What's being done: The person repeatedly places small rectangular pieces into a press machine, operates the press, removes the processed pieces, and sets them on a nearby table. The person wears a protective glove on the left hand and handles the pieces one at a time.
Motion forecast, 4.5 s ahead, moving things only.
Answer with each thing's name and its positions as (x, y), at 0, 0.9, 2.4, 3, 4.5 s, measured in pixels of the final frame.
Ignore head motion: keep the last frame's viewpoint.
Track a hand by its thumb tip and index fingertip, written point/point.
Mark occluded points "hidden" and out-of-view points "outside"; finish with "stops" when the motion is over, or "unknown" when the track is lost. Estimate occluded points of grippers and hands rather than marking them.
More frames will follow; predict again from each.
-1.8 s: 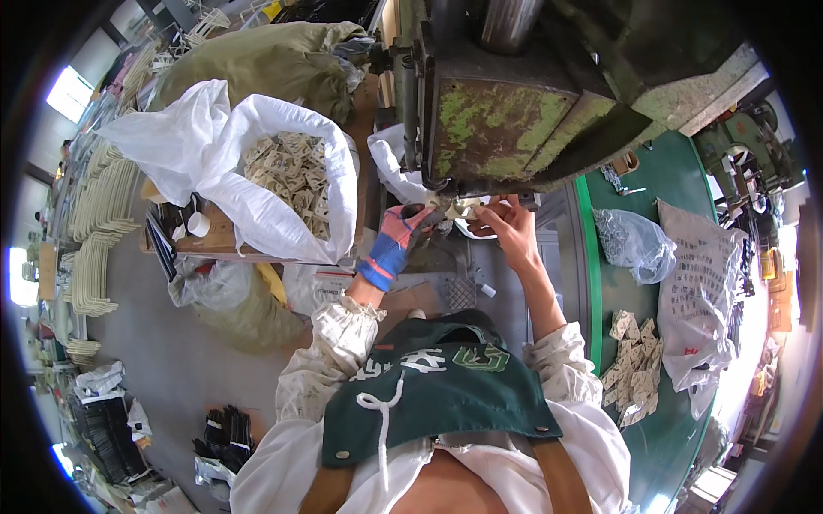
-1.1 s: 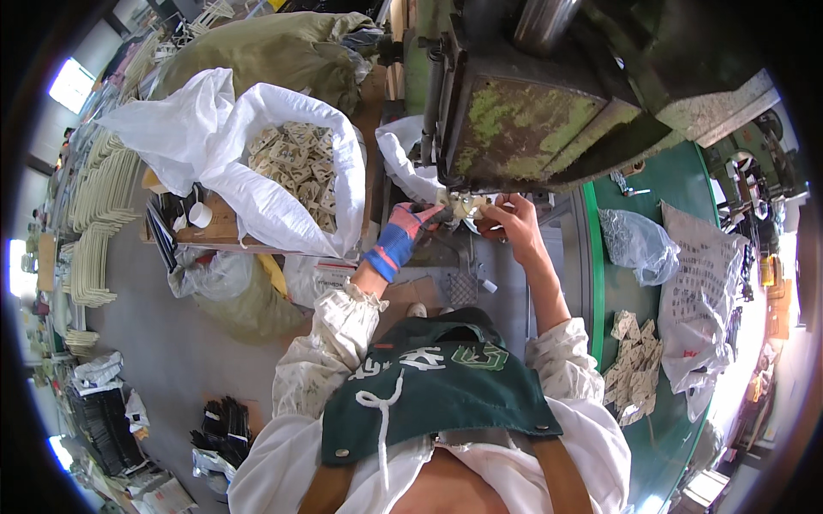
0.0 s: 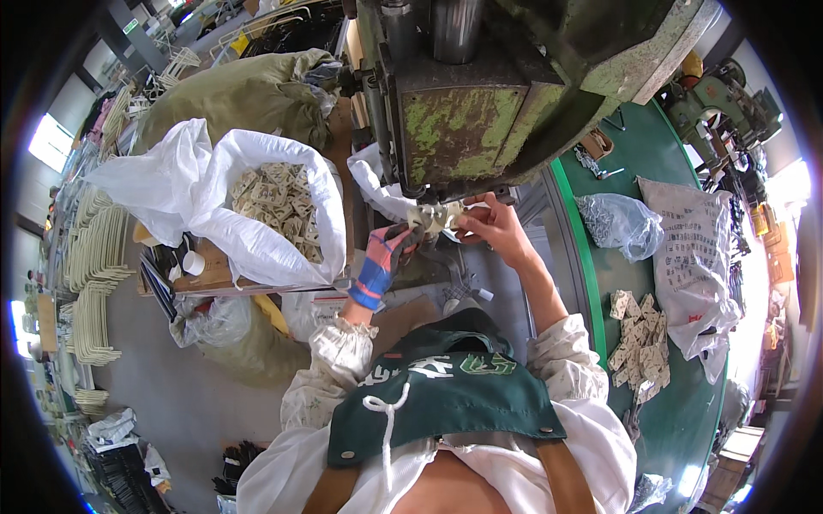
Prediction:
beige rectangular perforated plate: (440, 217) (627, 304) stops
beige rectangular perforated plate: hidden hidden (436, 261) (462, 279) (423, 258)
left hand: (410, 235)/(411, 231) (346, 246)/(332, 222) (408, 265)/(411, 264) (448, 275)/(444, 262) (396, 258)/(400, 257)
right hand: (461, 222)/(464, 207) (616, 312)/(620, 312) (471, 208)/(465, 205) (461, 253)/(451, 246) (436, 213)/(439, 218)

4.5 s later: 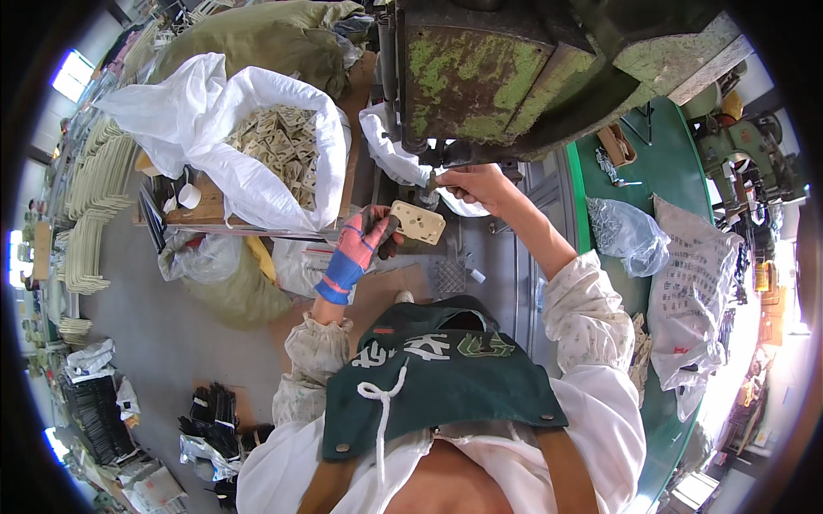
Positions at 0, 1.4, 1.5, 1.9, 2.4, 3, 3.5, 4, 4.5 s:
beige rectangular perforated plate: (417, 222) (447, 186) (440, 187) (436, 187) (446, 188) (445, 191) (447, 191) (407, 211) (394, 211)
left hand: (388, 218)/(393, 218) (420, 182)/(422, 203) (417, 182)/(418, 202) (421, 186)/(420, 202) (426, 195)/(424, 194) (422, 188)/(423, 200) (419, 192)/(421, 195) (387, 218)/(386, 227) (371, 231)/(380, 228)
right hand: (439, 179)/(441, 185) (476, 192)/(472, 185) (461, 192)/(458, 184) (441, 177)/(446, 173) (456, 180)/(468, 167) (470, 186)/(471, 187) (474, 181)/(477, 187) (469, 192)/(470, 192) (474, 184)/(477, 179)

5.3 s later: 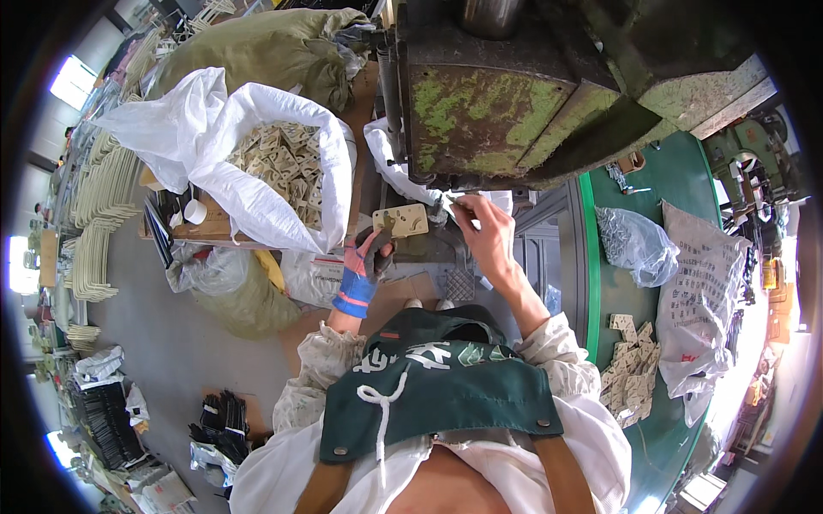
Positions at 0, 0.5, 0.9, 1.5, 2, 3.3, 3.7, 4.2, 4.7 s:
beige rectangular perforated plate: (401, 221) (410, 201) (430, 205) (428, 204) (427, 205) (431, 205) (432, 206) (433, 204) (440, 202)
left hand: (381, 232)/(387, 249) (390, 211)/(391, 228) (409, 208)/(414, 220) (410, 210)/(415, 222) (407, 209)/(417, 223) (410, 210)/(415, 218) (408, 206)/(410, 210) (413, 210)/(417, 212) (407, 211)/(415, 201)
right hand: (459, 211)/(462, 200) (448, 225)/(446, 214) (459, 231)/(459, 224) (468, 199)/(468, 195) (484, 210)/(482, 206) (453, 228)/(450, 212) (450, 208)/(455, 204) (442, 212)/(450, 209) (446, 210)/(461, 214)

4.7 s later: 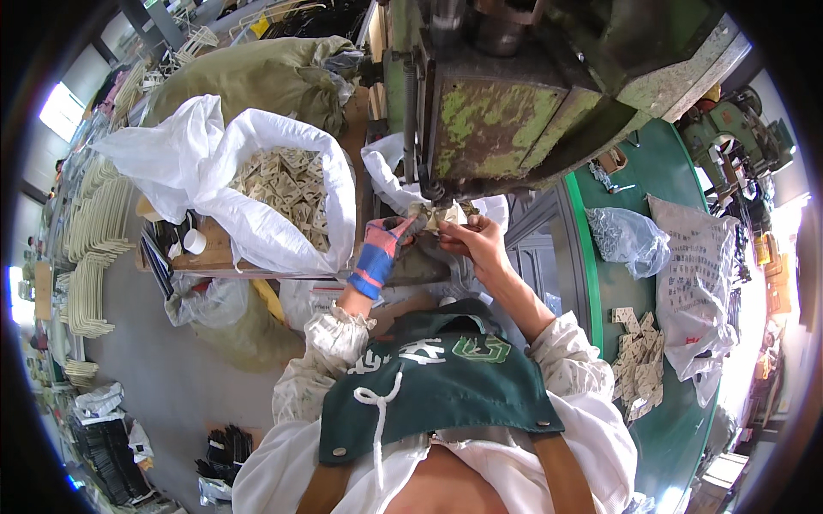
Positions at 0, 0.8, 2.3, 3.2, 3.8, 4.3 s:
beige rectangular perforated plate: (440, 216) (441, 216) (451, 217) (449, 218) (628, 319) hidden
left hand: (409, 228)/(415, 218) (419, 219)/(418, 222) (425, 251)/(433, 225) (409, 226)/(422, 225) (336, 233)/(354, 227) (506, 297)/(500, 284)
right hand: (447, 223)/(462, 225) (453, 220)/(465, 225) (473, 216)/(485, 217) (487, 225)/(490, 220) (616, 312)/(618, 307) (553, 294)/(548, 286)

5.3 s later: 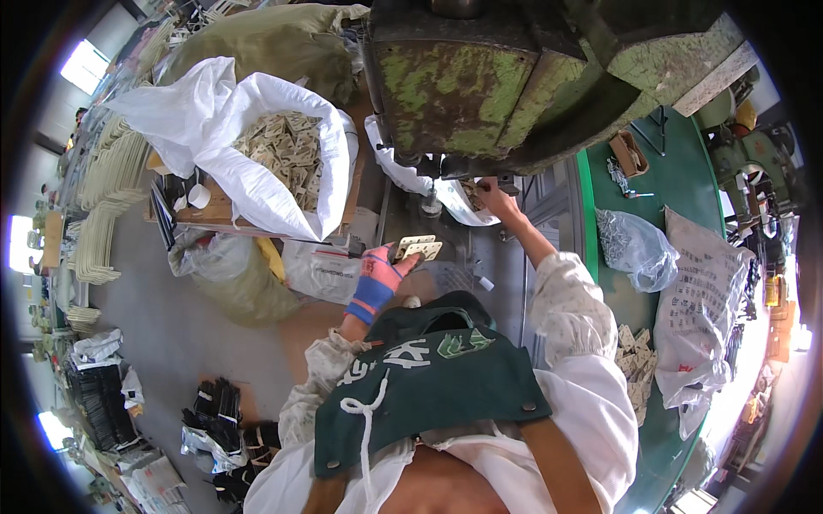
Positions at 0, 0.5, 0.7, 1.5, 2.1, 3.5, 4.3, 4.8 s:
beige rectangular perforated plate: (419, 247) (458, 231) (464, 230) (411, 231) (445, 207) (442, 192) stops
left hand: (418, 256)/(406, 246) (455, 244)/(454, 221) (456, 240)/(462, 215) (398, 243)/(394, 220) (426, 208)/(438, 208) (422, 194)/(426, 213) (427, 194)/(425, 213) (426, 189)/(427, 206)
right hand: (476, 189)/(480, 181) (476, 218)/(473, 214) (479, 223)/(472, 216) (445, 193)/(444, 197) (479, 216)/(476, 209) (455, 203)/(455, 195) (451, 194)/(453, 188) (445, 192)/(449, 184)

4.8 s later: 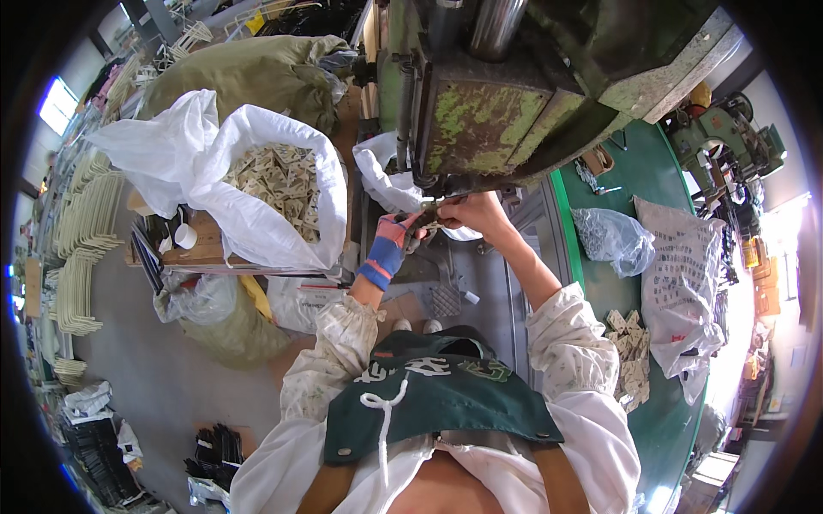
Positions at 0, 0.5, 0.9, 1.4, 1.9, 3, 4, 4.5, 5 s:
beige rectangular perforated plate: (432, 212) (437, 212) (440, 214) (438, 216) (442, 212) (441, 215) (400, 242) (414, 242) (406, 239)
left hand: (421, 211)/(423, 226) (422, 224)/(425, 207) (419, 228)/(428, 210) (414, 230)/(424, 212) (422, 231)/(425, 215) (418, 233)/(425, 227) (379, 249)/(384, 257) (394, 249)/(400, 257) (387, 267)/(391, 254)
right hand: (441, 212)/(443, 204) (450, 206)/(452, 203) (444, 211)/(445, 207) (443, 208)/(447, 201) (442, 210)/(449, 197) (462, 208)/(460, 208) (457, 216)/(458, 217) (452, 213)/(446, 208) (457, 199)/(453, 201)

